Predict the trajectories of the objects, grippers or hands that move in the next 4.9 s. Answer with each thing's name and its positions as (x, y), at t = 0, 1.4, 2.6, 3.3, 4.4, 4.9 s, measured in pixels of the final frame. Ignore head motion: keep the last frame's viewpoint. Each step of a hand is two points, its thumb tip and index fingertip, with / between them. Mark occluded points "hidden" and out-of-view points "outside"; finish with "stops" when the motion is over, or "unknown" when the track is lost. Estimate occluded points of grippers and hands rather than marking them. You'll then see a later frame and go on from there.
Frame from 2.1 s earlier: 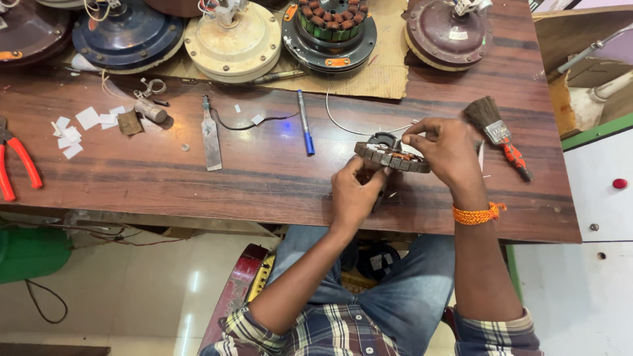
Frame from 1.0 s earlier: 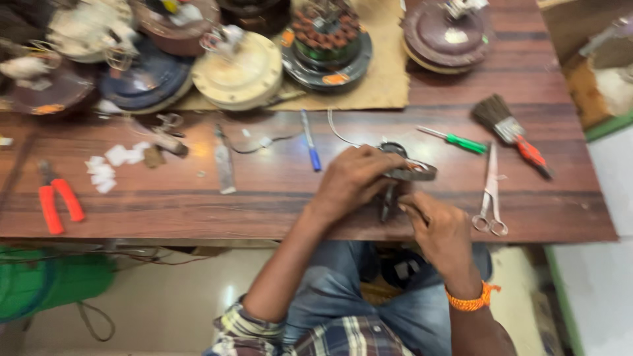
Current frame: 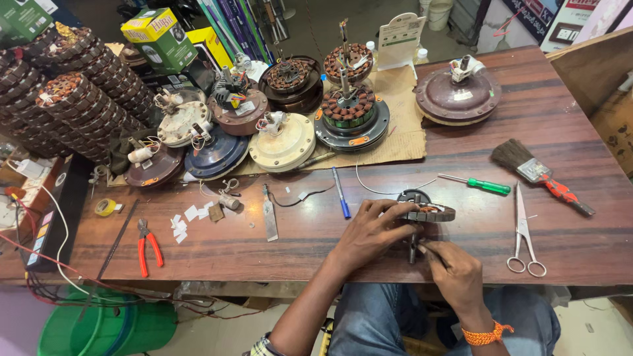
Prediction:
left hand: (399, 237)/(413, 229) (412, 227)/(402, 227) (418, 227)/(429, 205) (420, 226)/(431, 205) (406, 224)/(420, 196) (404, 234)/(422, 224)
right hand: (427, 250)/(426, 243) (427, 203)/(430, 193) (459, 185)/(467, 181) (452, 227)/(450, 220) (439, 256)/(426, 235) (438, 254)/(432, 236)

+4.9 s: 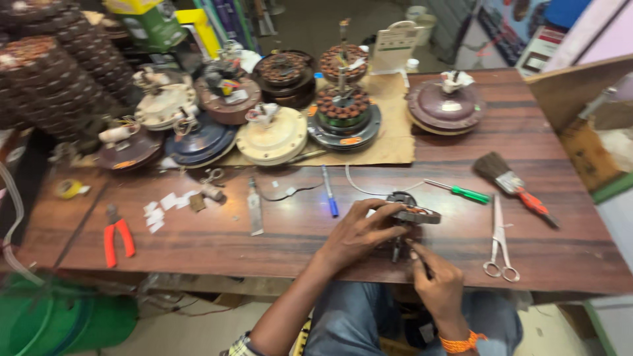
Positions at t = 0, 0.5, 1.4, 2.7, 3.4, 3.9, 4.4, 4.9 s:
left hand: (387, 236)/(405, 227) (399, 238)/(398, 224) (394, 229)/(384, 224) (406, 229)/(399, 225) (401, 230)/(416, 207) (401, 242)/(423, 229) (409, 241)/(403, 235) (406, 229)/(398, 227)
right hand: (417, 256)/(412, 239) (412, 251)/(413, 236) (410, 231)/(415, 223) (425, 195)/(430, 193) (441, 222)/(442, 218) (420, 252)/(420, 246) (433, 270)/(436, 263) (415, 204)/(420, 200)

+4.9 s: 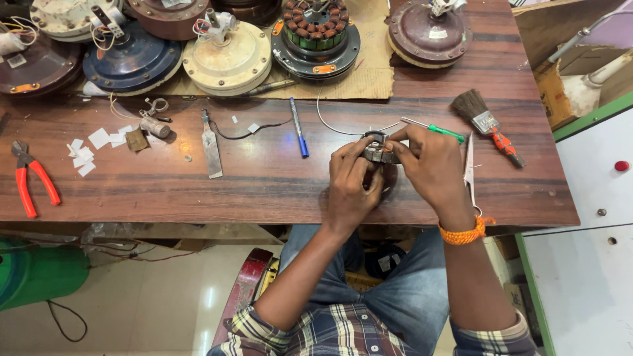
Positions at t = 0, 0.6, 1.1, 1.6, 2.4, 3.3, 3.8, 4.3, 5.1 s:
fan stator with shaft and copper windings: (381, 154) (394, 151) (404, 146) (416, 141) (393, 153) (381, 154) (389, 153) (392, 156) (392, 159)
left hand: (378, 170)/(371, 168) (388, 169)/(382, 154) (419, 138)/(418, 115) (406, 142)/(430, 116) (374, 167)/(401, 147) (387, 176)/(381, 172) (385, 169)/(379, 168) (390, 172)/(404, 140) (383, 177)/(396, 152)
right hand: (389, 144)/(395, 140) (399, 132)/(398, 128) unknown

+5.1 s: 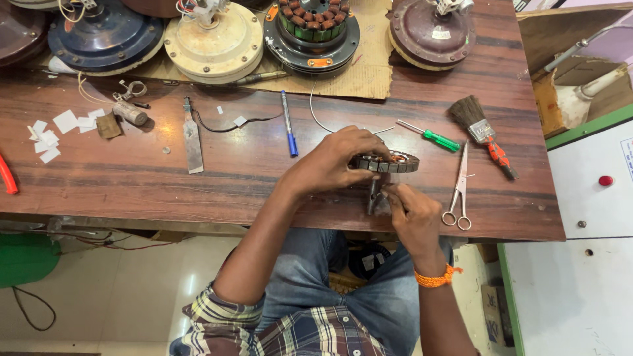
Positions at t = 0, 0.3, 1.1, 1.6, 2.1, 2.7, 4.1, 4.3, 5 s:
fan stator with shaft and copper windings: (385, 163) (381, 161) (369, 156) (380, 156) (381, 164) (382, 164) (378, 162) (377, 161) (369, 157)
left hand: (374, 181)/(389, 156) (366, 178)/(383, 144) (369, 183)/(363, 177) (376, 171)/(369, 170) (370, 175)/(385, 152) (368, 174)/(386, 153) (355, 179)/(384, 156) (346, 185)/(376, 176) (366, 174)/(356, 172)
right hand: (391, 191)/(390, 187) (382, 196)/(380, 192) (382, 164)/(393, 162) (399, 139)/(402, 136) (407, 157)/(410, 157) (399, 181)/(402, 177) (384, 201)/(377, 181) (377, 203)/(370, 186) (389, 169)/(393, 163)

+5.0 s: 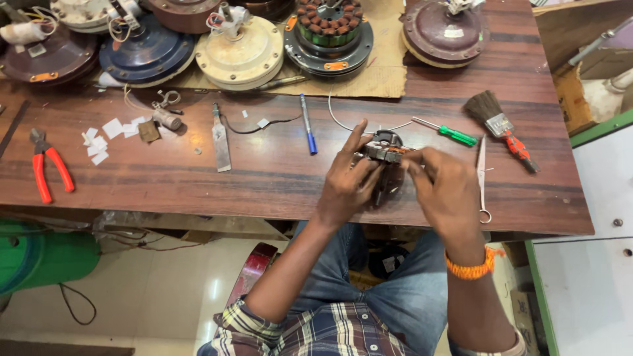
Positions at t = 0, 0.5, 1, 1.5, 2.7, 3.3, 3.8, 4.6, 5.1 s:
fan stator with shaft and copper windings: (386, 153) (399, 154) (397, 159) (398, 160) (396, 159) (395, 159) (395, 158) (385, 153) (395, 154)
left hand: (383, 170)/(373, 168) (390, 168)/(380, 167) (383, 169)/(401, 137) (385, 170)/(399, 146) (384, 171)/(398, 142) (377, 171)/(400, 144) (374, 184)/(383, 173) (393, 175)/(382, 174) (394, 167)/(374, 165)
right hand: (406, 165)/(409, 159) (411, 137)/(415, 131) (428, 155)/(426, 153) (408, 179)/(411, 173) (407, 180)/(409, 179) (401, 188)/(400, 183) (395, 203)/(395, 196) (398, 140)/(403, 134) (407, 142)/(411, 142)

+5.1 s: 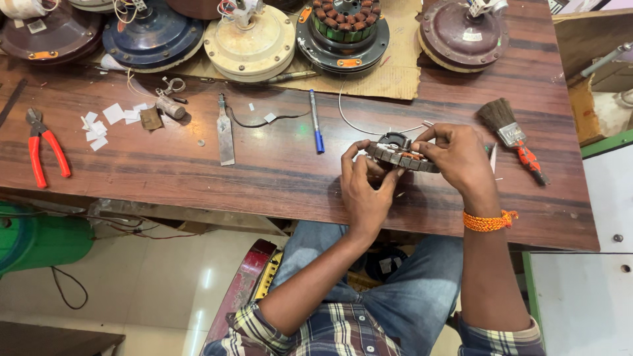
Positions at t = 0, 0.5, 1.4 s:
left hand: (400, 171)/(380, 167) (394, 173)/(410, 123) (391, 176)/(405, 115)
right hand: (414, 146)/(419, 146) (417, 140)/(422, 140) (430, 163)/(433, 161)

